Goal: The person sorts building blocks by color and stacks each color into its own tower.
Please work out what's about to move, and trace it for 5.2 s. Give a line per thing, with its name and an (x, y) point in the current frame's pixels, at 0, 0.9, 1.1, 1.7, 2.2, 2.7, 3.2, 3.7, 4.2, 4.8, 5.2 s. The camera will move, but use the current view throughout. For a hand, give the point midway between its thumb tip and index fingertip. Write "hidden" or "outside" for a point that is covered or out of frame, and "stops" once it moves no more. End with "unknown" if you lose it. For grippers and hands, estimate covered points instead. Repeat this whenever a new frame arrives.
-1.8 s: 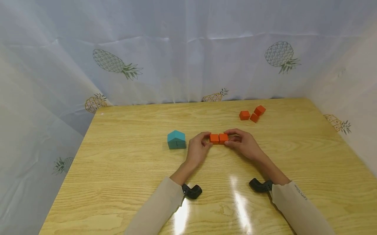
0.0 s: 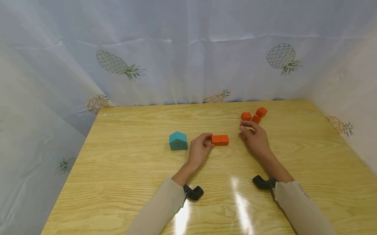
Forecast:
orange cube block: (246, 116) (245, 117) (245, 117) (245, 117) (245, 120) (244, 123) (243, 125) (242, 126) (235, 126) (225, 130) (220, 134)
right hand: (242, 125) (246, 117) (245, 117) (245, 117) (245, 119) (244, 122) (246, 125) (246, 126) (240, 127) (230, 131) (224, 134)

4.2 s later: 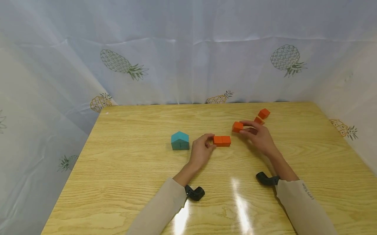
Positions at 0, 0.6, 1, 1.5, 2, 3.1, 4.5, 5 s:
orange cube block: (237, 127) (228, 131) (222, 135) (220, 137) stops
right hand: (242, 128) (232, 132) (227, 134) (224, 137) (223, 138) (225, 136) (272, 112) (269, 112)

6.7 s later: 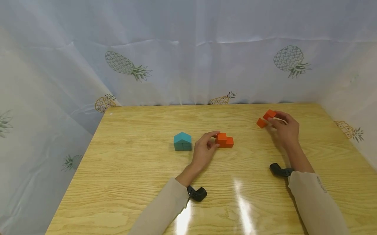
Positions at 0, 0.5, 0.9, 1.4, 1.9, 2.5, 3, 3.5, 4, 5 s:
orange cube block: (270, 115) (258, 119) (247, 126) (235, 134) (232, 136) stops
right hand: (274, 115) (263, 119) (252, 126) (239, 134) (235, 138) (234, 139) (234, 139) (243, 133) (263, 124) (261, 125)

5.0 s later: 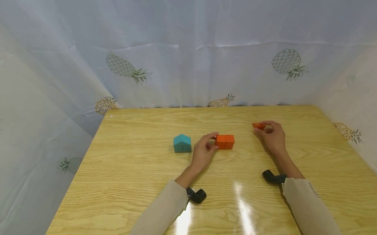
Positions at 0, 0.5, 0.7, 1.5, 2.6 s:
orange triangular block: (259, 126) (259, 126) (259, 126) (260, 124) (234, 131)
right hand: (260, 127) (262, 127) (263, 127) (263, 122) (235, 133)

